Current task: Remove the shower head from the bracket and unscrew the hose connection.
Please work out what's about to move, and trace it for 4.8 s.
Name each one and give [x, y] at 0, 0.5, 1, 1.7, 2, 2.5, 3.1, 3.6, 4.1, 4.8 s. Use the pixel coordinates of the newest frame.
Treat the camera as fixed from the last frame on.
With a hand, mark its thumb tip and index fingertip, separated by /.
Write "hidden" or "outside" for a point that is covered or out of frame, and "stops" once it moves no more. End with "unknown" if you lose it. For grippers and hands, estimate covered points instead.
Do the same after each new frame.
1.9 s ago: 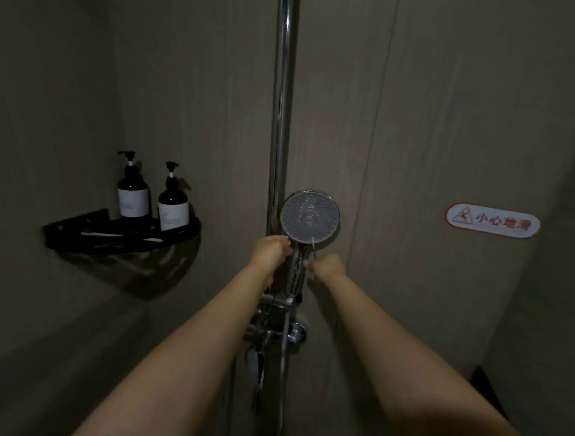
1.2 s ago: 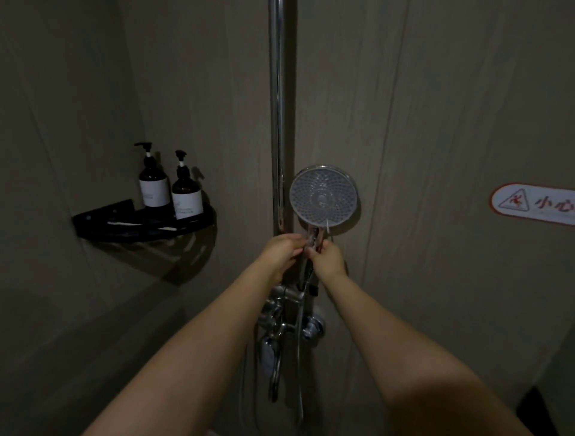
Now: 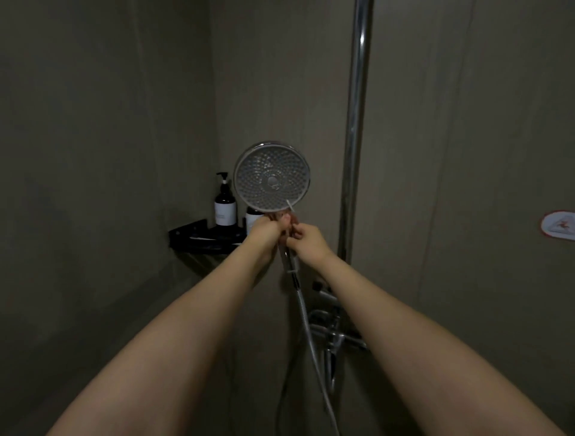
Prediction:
round chrome shower head: [272, 180] [182, 153] [162, 145] [182, 145] [180, 147] [168, 147] [173, 145] [167, 150] [168, 149] [172, 154]
metal shower hose: [314, 360] [236, 360] [222, 355] [235, 350] [234, 352] [232, 350] [242, 359] [236, 352] [234, 354] [239, 356]
left hand: [286, 219]/[294, 219] [204, 196]/[210, 199] [185, 189]/[190, 192] [201, 188]/[206, 192] [199, 189]/[205, 191] [195, 189]/[200, 192] [195, 186]/[200, 191] [191, 190]/[196, 196] [192, 190]/[197, 196] [195, 193]/[201, 198]
right hand: [285, 242]/[283, 237] [212, 277]/[213, 274] [186, 273]/[192, 270] [206, 258]/[200, 263] [208, 259]/[203, 264] [204, 262]/[196, 264] [207, 258]/[204, 261] [203, 261]/[199, 264] [209, 259]/[200, 263] [214, 263]/[204, 265]

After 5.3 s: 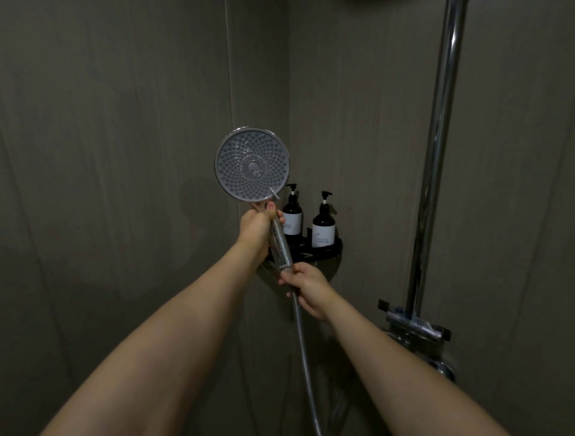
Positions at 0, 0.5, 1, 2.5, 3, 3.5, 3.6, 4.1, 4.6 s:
right hand: [282, 273]/[277, 269] [284, 269]/[278, 269] [289, 271]/[278, 269] [288, 273]/[282, 271] [291, 272]/[280, 273] [283, 288]/[277, 275] stops

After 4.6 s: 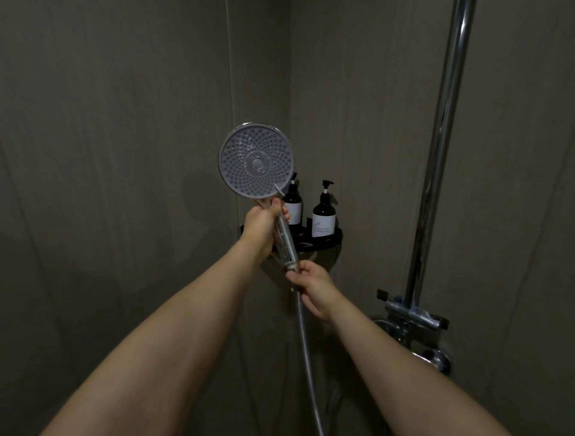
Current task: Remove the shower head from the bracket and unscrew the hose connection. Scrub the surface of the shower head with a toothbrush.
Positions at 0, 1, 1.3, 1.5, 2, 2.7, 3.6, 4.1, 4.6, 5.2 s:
round chrome shower head: [257, 164] [254, 179] [253, 184] [249, 185] [237, 175] [269, 185] [337, 233] [344, 235] [347, 230] [351, 235]
metal shower hose: [307, 362] [317, 369] [311, 362] [315, 357] [330, 361] [361, 351] [441, 392] [448, 391] [426, 389] [436, 391]
left hand: [277, 200]/[282, 204] [268, 214]/[274, 218] [268, 219]/[273, 223] [265, 220]/[270, 223] [259, 212]/[264, 215] [281, 223]/[287, 225] [339, 266]/[346, 270] [347, 266]/[355, 268] [353, 264]/[360, 265] [354, 267]/[361, 270]
right hand: [287, 274]/[283, 266] [291, 283]/[285, 280] [306, 271]/[306, 261] [309, 263]/[308, 254] [326, 264]/[325, 253] [332, 244]/[341, 234] [441, 299]/[447, 292] [440, 300]/[445, 299] [438, 314]/[438, 301] [432, 312]/[434, 310]

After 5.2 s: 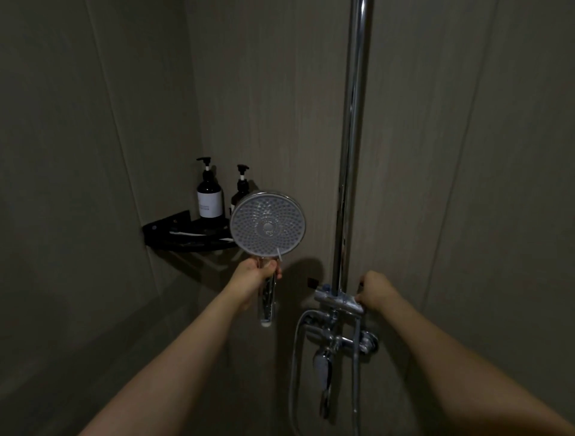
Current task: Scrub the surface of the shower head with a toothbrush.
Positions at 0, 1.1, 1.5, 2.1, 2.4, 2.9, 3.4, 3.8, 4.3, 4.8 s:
round chrome shower head: [268, 227] [265, 232] [258, 231] [132, 190] [64, 177] [67, 167] [76, 180] [116, 206] [119, 209] [133, 198]
metal shower hose: [356, 396] [349, 412] [344, 415] [206, 395] stops
white toothbrush: [201, 236] [201, 236] [201, 236] [201, 236] [201, 236] [183, 217] [161, 158] [132, 187] [123, 219] [143, 220]
left hand: [274, 263]/[281, 266] [274, 267]/[279, 268] [269, 267]/[275, 267] [155, 228]/[158, 231] [94, 217]/[100, 219] [96, 206]/[102, 207] [86, 221]/[82, 234] [114, 247]/[107, 262] [118, 249]/[109, 266] [132, 240]/[125, 257]
right hand: [357, 297]/[360, 294] [364, 302]/[361, 303] [362, 314]/[360, 311] [211, 230]/[213, 229] [198, 221]/[203, 220] [197, 221]/[193, 222] [180, 173]/[180, 182] [159, 190]/[168, 212] [162, 211]/[165, 234] [180, 212]/[183, 236]

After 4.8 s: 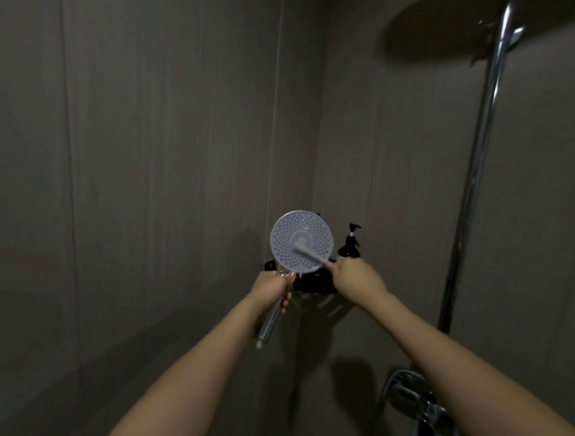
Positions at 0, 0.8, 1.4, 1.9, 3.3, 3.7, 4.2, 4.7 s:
round chrome shower head: [302, 243] [320, 251] [316, 249] [311, 245] [313, 259] [310, 253] [305, 258] [316, 264]
white toothbrush: [323, 261] [342, 249] [329, 264] [342, 270] [319, 276] [333, 274] [342, 286] [338, 252]
left hand: [294, 273]/[292, 286] [310, 282]/[307, 294] [308, 280]/[305, 292] [304, 278]/[301, 290] [301, 290]/[299, 302] [301, 285]/[298, 297] [298, 288]/[294, 300] [304, 292]/[301, 304]
right hand: [337, 258]/[335, 277] [344, 250]/[345, 270] [346, 258]/[347, 274] [350, 269]/[354, 285] [335, 266]/[336, 282] [344, 274]/[352, 295] [356, 284]/[355, 305] [337, 261]/[341, 281]

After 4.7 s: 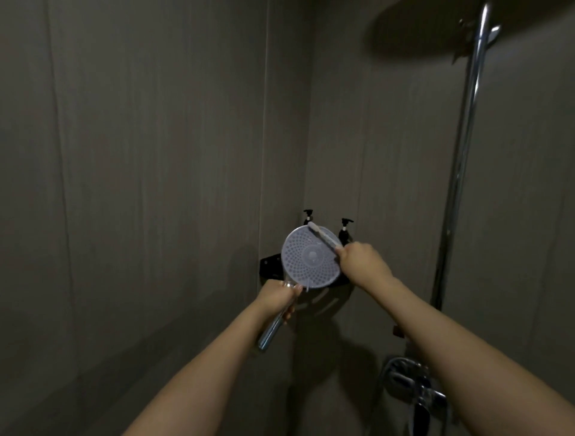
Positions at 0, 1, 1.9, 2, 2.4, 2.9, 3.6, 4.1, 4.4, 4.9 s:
round chrome shower head: [312, 257] [292, 259] [303, 272] [307, 276] [333, 298] [367, 318] [370, 323] [377, 326] [376, 328] [355, 321]
white toothbrush: [333, 245] [340, 275] [333, 296] [337, 301] [358, 325] [436, 351] [419, 365] [439, 373] [439, 367] [436, 369]
left hand: [301, 285]/[299, 297] [287, 289]/[284, 301] [297, 301]/[293, 314] [300, 306]/[297, 319] [327, 328]/[325, 339] [363, 351]/[365, 362] [370, 355]/[374, 363] [377, 357]/[381, 365] [376, 360]/[380, 369] [358, 353]/[361, 360]
right hand: [332, 254]/[337, 272] [341, 285]/[348, 305] [338, 298]/[351, 320] [342, 304]/[353, 325] [361, 330]/[368, 353] [434, 355]/[435, 366] [415, 367]/[417, 387] [419, 374]/[417, 374] [416, 371]/[416, 375] [418, 369]/[419, 378]

